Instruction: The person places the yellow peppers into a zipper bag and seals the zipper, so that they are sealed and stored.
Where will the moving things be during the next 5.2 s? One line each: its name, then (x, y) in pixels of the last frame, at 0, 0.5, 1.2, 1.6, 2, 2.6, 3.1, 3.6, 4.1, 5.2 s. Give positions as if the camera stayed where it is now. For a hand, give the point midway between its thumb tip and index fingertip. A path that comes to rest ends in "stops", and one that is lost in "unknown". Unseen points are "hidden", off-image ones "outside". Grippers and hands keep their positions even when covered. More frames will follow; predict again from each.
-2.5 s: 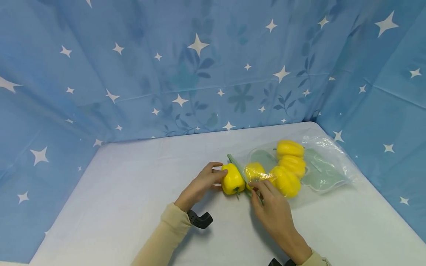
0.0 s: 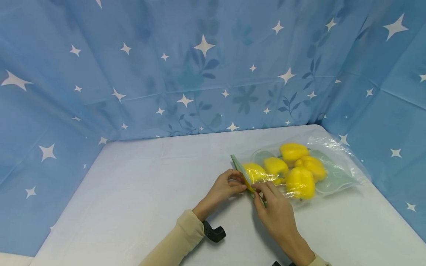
yellow bell pepper: (255, 176) (263, 175) (263, 175) (263, 175) (263, 175) (263, 175) (258, 173) (249, 170) (242, 168) (244, 168)
clear zipper bag with green seal: (298, 168) (299, 169) (299, 169) (298, 168) (298, 169) (298, 170) (293, 169) (288, 170) (282, 170) (283, 170)
left hand: (249, 182) (253, 187) (248, 187) (244, 185) (245, 184) (251, 185) (242, 176) (232, 166) (227, 160) (229, 187)
right hand: (258, 193) (258, 193) (257, 193) (256, 194) (256, 195) (255, 195) (249, 196) (233, 216) (235, 215) (238, 205)

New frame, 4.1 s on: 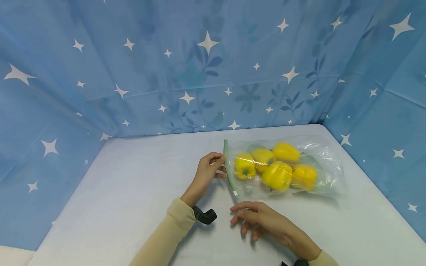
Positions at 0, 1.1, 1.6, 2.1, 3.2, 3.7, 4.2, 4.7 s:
left hand: (229, 158) (232, 185) (235, 198) (237, 201) (241, 203) (239, 195) (239, 189) (239, 183)
right hand: (237, 213) (241, 203) stops

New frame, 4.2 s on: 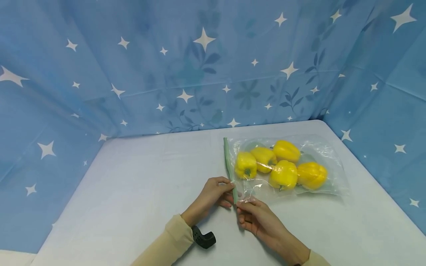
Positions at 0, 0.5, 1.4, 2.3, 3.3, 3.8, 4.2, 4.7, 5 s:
left hand: (239, 187) (239, 182) (237, 173) (232, 168) (231, 158) (231, 152) stops

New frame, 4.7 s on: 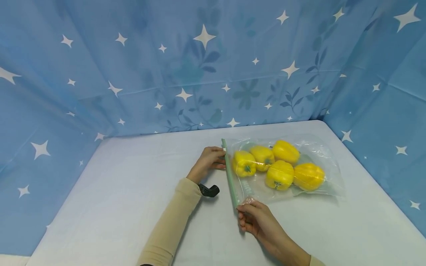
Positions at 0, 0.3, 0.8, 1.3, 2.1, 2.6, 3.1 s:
left hand: (229, 153) (229, 150) (227, 146) stops

